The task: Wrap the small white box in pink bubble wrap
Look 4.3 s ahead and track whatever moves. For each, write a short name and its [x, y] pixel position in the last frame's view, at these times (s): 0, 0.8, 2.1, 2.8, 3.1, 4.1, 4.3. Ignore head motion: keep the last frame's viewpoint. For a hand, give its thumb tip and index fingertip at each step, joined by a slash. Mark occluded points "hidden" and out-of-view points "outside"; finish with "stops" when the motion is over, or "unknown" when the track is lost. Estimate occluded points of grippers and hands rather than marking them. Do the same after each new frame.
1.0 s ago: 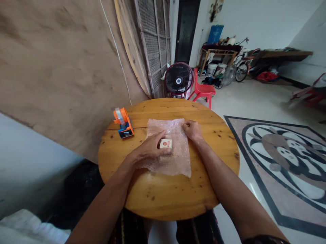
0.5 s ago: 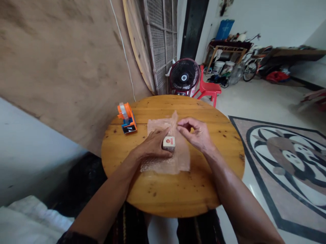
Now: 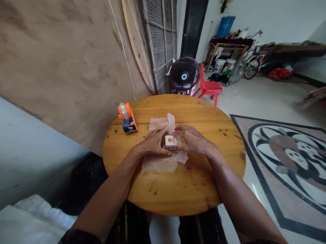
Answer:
small white box: [171, 142] [180, 135] [205, 132] stops
left hand: [171, 156]/[170, 126] [170, 156]/[169, 128] [168, 148]/[169, 128] [168, 144]/[169, 139] [168, 143]/[169, 138] [167, 148]/[165, 136] [167, 148]/[165, 136]
right hand: [174, 147]/[171, 138] [183, 139]/[180, 130] [178, 132]/[180, 130] [178, 130]/[182, 127] [178, 130]/[181, 128] [174, 133]/[172, 126] [174, 133]/[173, 125]

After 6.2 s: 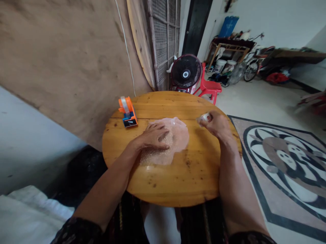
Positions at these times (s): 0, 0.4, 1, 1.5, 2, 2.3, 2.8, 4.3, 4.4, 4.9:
small white box: [205, 119] [170, 134] stops
pink bubble wrap sheet: [166, 140] [165, 142] [167, 143] [167, 143] [167, 143] [167, 143] [168, 140] [171, 132] [171, 132] [170, 134]
left hand: [168, 148]/[169, 131] [168, 147]/[170, 130] [165, 149]/[168, 129] [164, 147]/[168, 130] [163, 138]/[171, 125] [167, 145]/[171, 130] [165, 167]/[170, 146] unknown
right hand: [199, 121]/[204, 118] [169, 140]/[165, 127] [174, 143]/[170, 136] [174, 143]/[170, 136] [172, 143]/[167, 129] [170, 143]/[166, 127] [170, 143]/[167, 123] [177, 123]/[173, 113] [179, 122]/[173, 113] [171, 134]/[169, 129]

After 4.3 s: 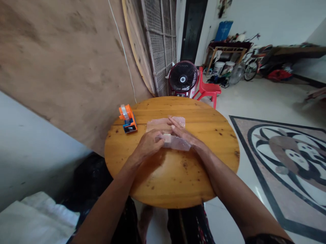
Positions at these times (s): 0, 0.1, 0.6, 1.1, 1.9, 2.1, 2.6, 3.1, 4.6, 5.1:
right hand: [172, 126]/[169, 117] [174, 125]/[169, 117] [167, 137]/[166, 133] [167, 132]/[167, 135] [166, 135]/[168, 135] [166, 134]/[168, 135] [167, 134]/[164, 130] stops

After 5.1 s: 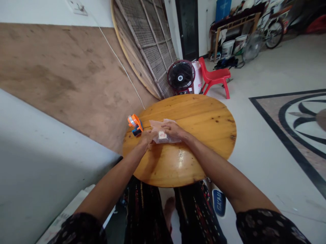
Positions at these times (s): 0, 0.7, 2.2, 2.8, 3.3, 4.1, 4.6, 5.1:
left hand: [158, 133]/[157, 133] [161, 133]/[163, 134] stops
right hand: [164, 131]/[159, 128] [162, 131]/[158, 128] [166, 124]/[163, 117] [165, 124]/[164, 119] [164, 122]/[164, 117] [166, 121]/[164, 115] [170, 117]/[171, 112] [171, 132]/[176, 127]

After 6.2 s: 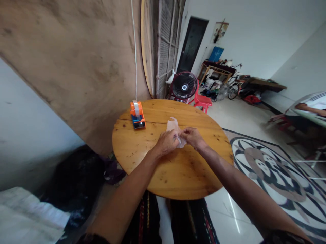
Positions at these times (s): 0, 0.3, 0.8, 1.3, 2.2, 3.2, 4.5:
left hand: [176, 140]/[178, 138] [177, 139]/[176, 134] [177, 138]/[174, 127] [172, 136]/[175, 135] [176, 139]/[175, 138] stops
right hand: [179, 133]/[182, 136] [178, 135]/[178, 137] [179, 141]/[175, 139] [178, 140]/[174, 137] [182, 122]/[180, 118] [179, 116]/[178, 118] [174, 120]/[173, 121]

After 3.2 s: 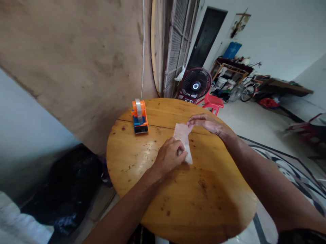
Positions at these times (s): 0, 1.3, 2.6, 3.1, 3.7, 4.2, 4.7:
pink bubble wrap sheet: [183, 142] [182, 141] [182, 139] [185, 143] [185, 154] [187, 157] [185, 157]
left hand: [183, 152]/[182, 153] [183, 152]/[183, 153] [183, 152]/[182, 153] [184, 152]/[183, 152] [181, 151]/[176, 139] [182, 153]/[185, 149] [179, 157]/[185, 148]
right hand: [190, 123]/[189, 126] [183, 126]/[182, 127] [182, 122]/[185, 115] [190, 131]/[194, 120] [195, 157]/[196, 144] [196, 158]/[197, 150] [192, 167]/[192, 157]

